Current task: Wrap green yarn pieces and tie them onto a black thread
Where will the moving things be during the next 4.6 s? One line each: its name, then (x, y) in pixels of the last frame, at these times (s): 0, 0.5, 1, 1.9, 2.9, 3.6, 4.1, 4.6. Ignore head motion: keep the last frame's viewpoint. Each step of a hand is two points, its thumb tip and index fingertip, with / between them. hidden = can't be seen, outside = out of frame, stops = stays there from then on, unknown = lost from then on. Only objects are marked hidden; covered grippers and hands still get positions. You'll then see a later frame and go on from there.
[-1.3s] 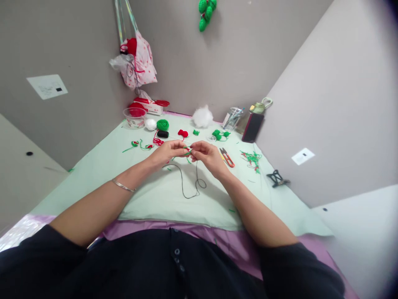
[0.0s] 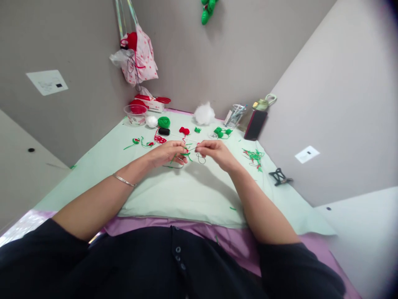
black thread: (199, 157) (212, 147) (210, 148) (198, 157) (196, 161) (189, 160) (197, 162) (222, 142)
right hand: (197, 151)/(196, 153) (229, 127)/(229, 130) (222, 129)/(220, 135) (200, 145)/(195, 146) (199, 154)/(189, 144) (193, 153)/(188, 141) (195, 147)/(193, 148) (247, 127)/(248, 136)

